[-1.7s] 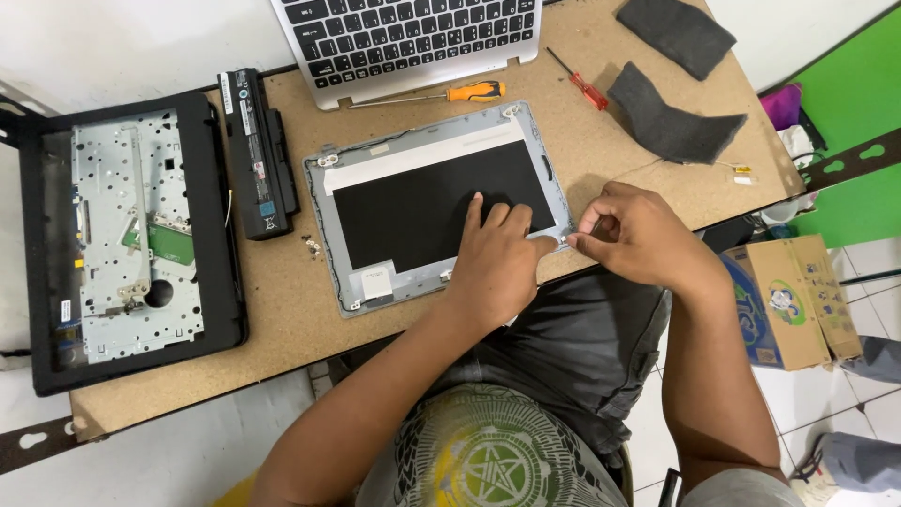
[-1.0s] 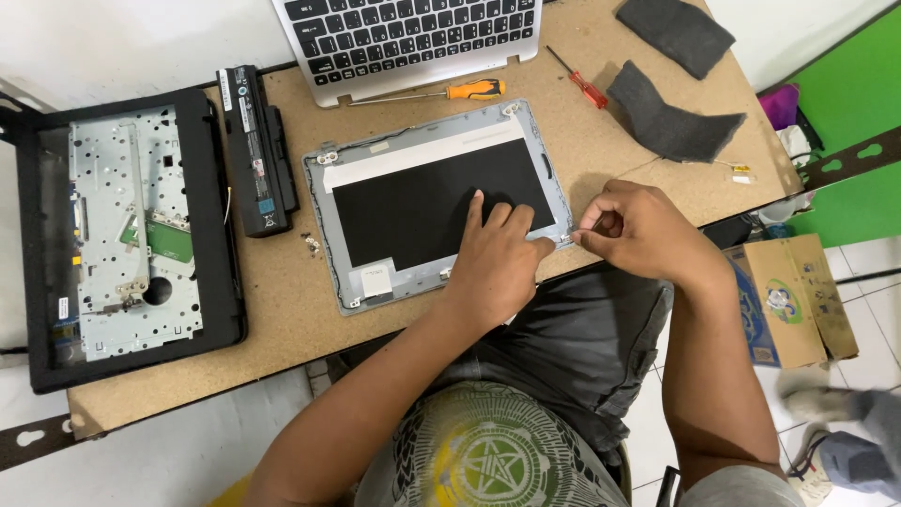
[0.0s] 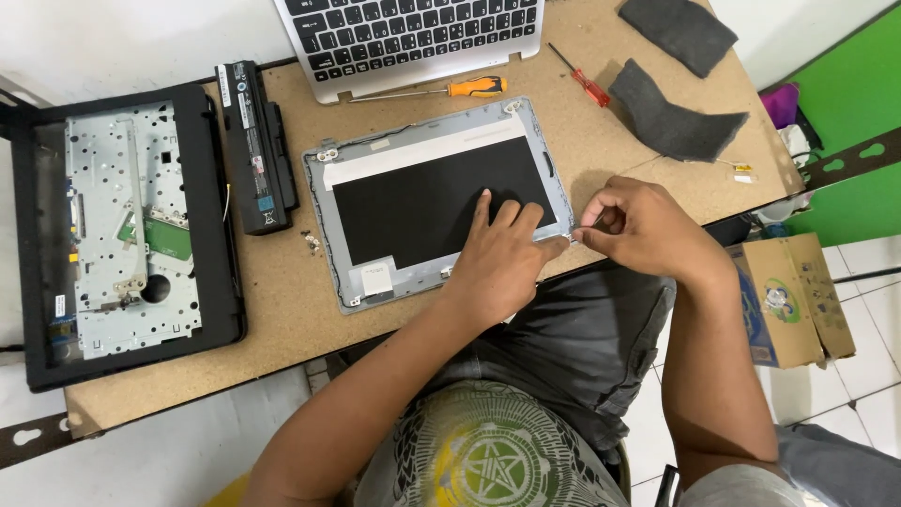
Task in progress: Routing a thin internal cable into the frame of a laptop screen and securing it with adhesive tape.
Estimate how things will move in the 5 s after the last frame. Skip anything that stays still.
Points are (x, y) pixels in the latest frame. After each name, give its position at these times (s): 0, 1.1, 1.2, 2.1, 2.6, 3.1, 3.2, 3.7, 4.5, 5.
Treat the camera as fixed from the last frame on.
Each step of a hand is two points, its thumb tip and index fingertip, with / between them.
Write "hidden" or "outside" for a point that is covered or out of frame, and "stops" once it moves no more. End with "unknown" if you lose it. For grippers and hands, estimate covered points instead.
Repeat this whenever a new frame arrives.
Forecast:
thin white cable with black tape: (660, 156) (658, 154) (658, 154) (658, 153) (655, 151) (655, 152) (657, 151) (655, 149) (639, 158) (638, 156)
left hand: (523, 264)/(558, 245) (534, 261)/(557, 247) (543, 259)/(561, 248) (572, 269)/(574, 240) (563, 283)/(575, 242) (553, 290)/(570, 253) (554, 291)/(571, 254) (550, 295)/(573, 249) (548, 303)/(561, 269) (550, 298)/(568, 257)
right hand: (579, 238)/(586, 232) (583, 225)/(582, 214) (581, 225)/(582, 214) (579, 224)/(582, 212) (576, 222)/(578, 208) (579, 215)/(577, 201) (578, 216)/(576, 201) (578, 218)/(576, 202) (574, 235)/(572, 225) (569, 233)/(567, 221)

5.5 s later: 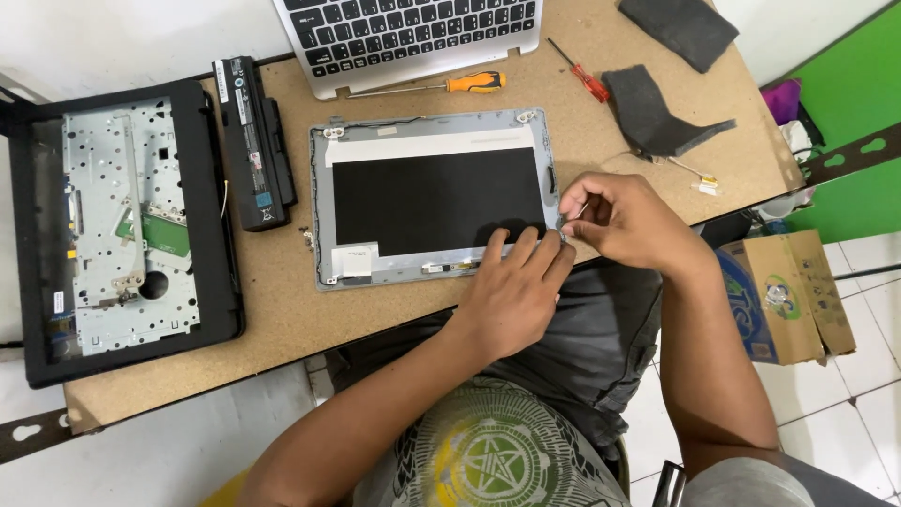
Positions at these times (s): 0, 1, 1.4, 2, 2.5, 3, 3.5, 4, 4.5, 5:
thin white cable with black tape: (633, 152) (631, 152) (627, 150) (627, 153) (621, 152) (627, 150) (629, 147) (631, 153) (570, 144) (487, 152)
curved dark grey foam strip: (653, 121) (653, 121) (653, 121) (653, 121) (653, 121) (651, 107) (662, 102) stops
right hand: (566, 229)/(564, 216) (561, 230)/(560, 218) (561, 226)/(556, 213) (560, 224)/(550, 207) (565, 215)/(550, 183) (648, 160)/(650, 153) (651, 168)/(651, 145) (656, 174)/(648, 149) (589, 166)/(579, 136) (564, 185)/(553, 164)

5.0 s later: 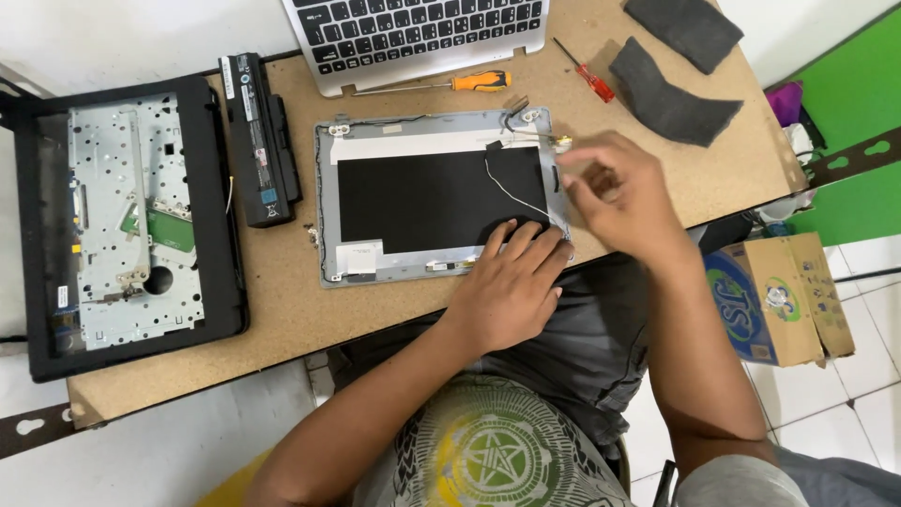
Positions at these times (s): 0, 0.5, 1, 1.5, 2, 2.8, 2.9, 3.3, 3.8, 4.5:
left hand: (558, 287)/(568, 251) (557, 276)/(563, 243) (556, 275)/(563, 242) (556, 275)/(564, 244) (556, 276)/(563, 243) (551, 272)/(564, 232) stops
right hand: (569, 183)/(558, 162) (578, 238)/(581, 237) (578, 242)/(573, 243) (576, 245)/(581, 253) (576, 242)/(581, 259) (578, 235)/(582, 241) (575, 235)/(582, 239) (574, 233)/(578, 232) (574, 233)/(577, 233) (577, 220)/(572, 217)

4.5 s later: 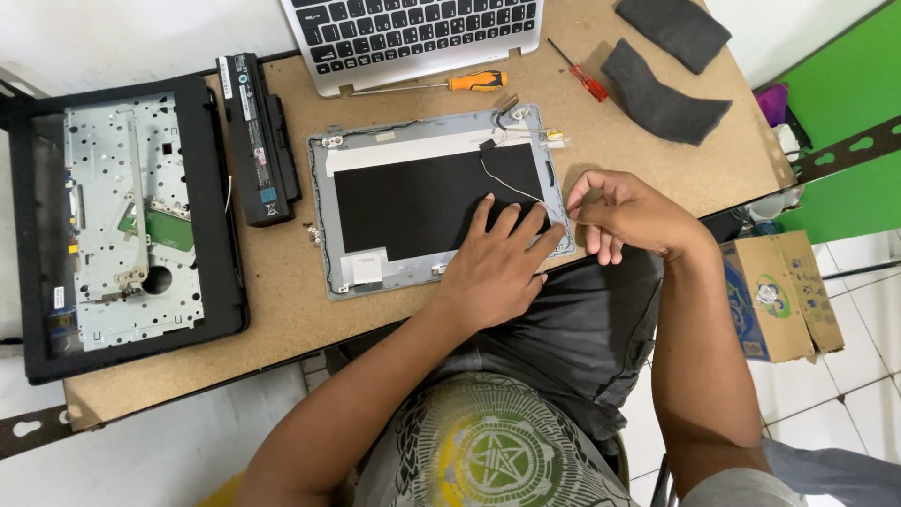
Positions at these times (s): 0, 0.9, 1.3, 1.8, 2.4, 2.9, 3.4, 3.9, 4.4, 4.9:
left hand: (539, 276)/(561, 226) (549, 268)/(551, 228) (548, 268)/(549, 229) (551, 267)/(553, 225) stops
right hand: (572, 217)/(568, 214) (566, 229)/(570, 223) (557, 227)/(571, 223) (576, 209)/(584, 203) (577, 211)/(585, 202) (566, 207)/(577, 199) (548, 200)/(554, 185) (543, 191)/(542, 184) (551, 189)/(554, 192) (557, 182)/(555, 184)

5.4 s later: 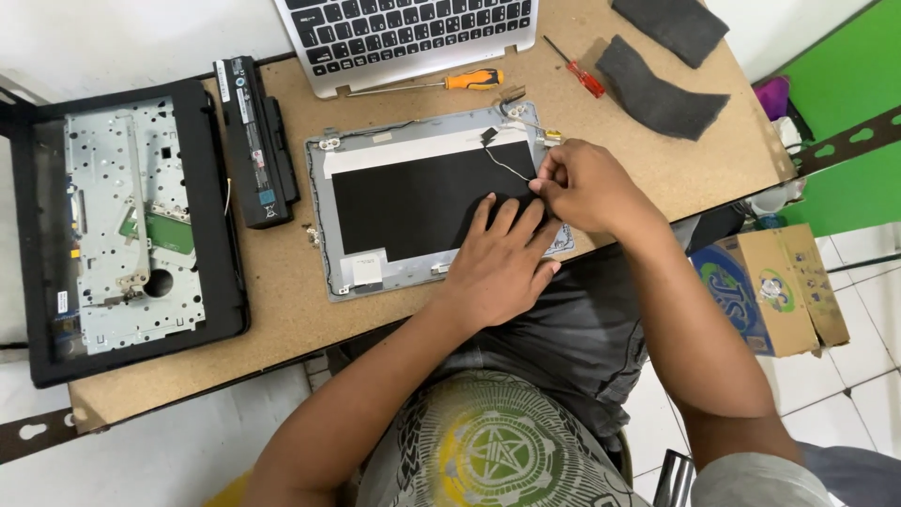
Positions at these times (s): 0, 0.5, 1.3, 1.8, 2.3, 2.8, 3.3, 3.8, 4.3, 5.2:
right hand: (541, 189)/(545, 190) (550, 179)/(557, 170) (549, 173)/(557, 167) (547, 176)/(556, 170) (558, 187)/(560, 175) (564, 202)/(563, 189) (563, 205)/(567, 203) (564, 205)/(565, 202) (562, 203)/(568, 203) (563, 201)/(562, 190)

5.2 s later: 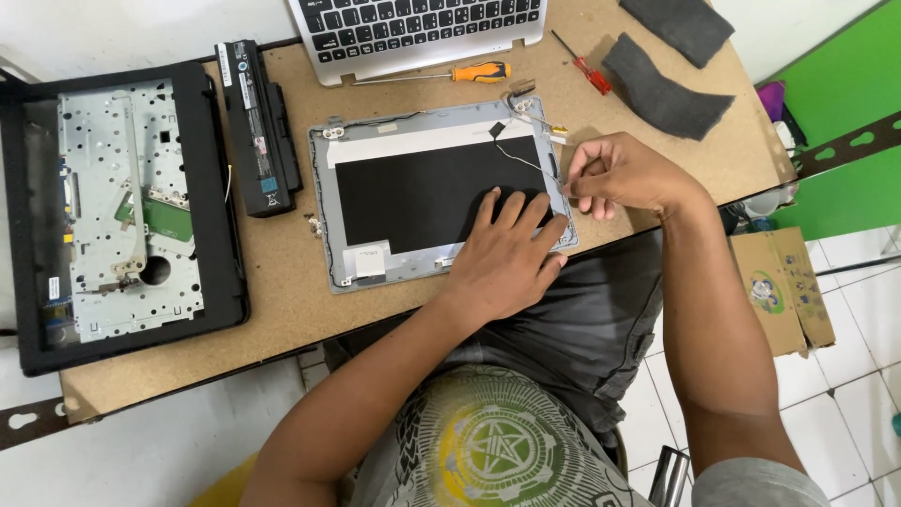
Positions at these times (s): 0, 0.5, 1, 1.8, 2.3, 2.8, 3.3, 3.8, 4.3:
thin white cable with black tape: (497, 134) (498, 134) (496, 134) (557, 174) (560, 183) stops
left hand: (560, 254)/(563, 219) (563, 256)/(565, 216) (563, 257)/(566, 217) (550, 177)/(547, 176) (553, 180)/(550, 186) (551, 172)/(546, 175) (542, 176)/(542, 174) (546, 167)/(554, 164) (538, 166)/(557, 161)

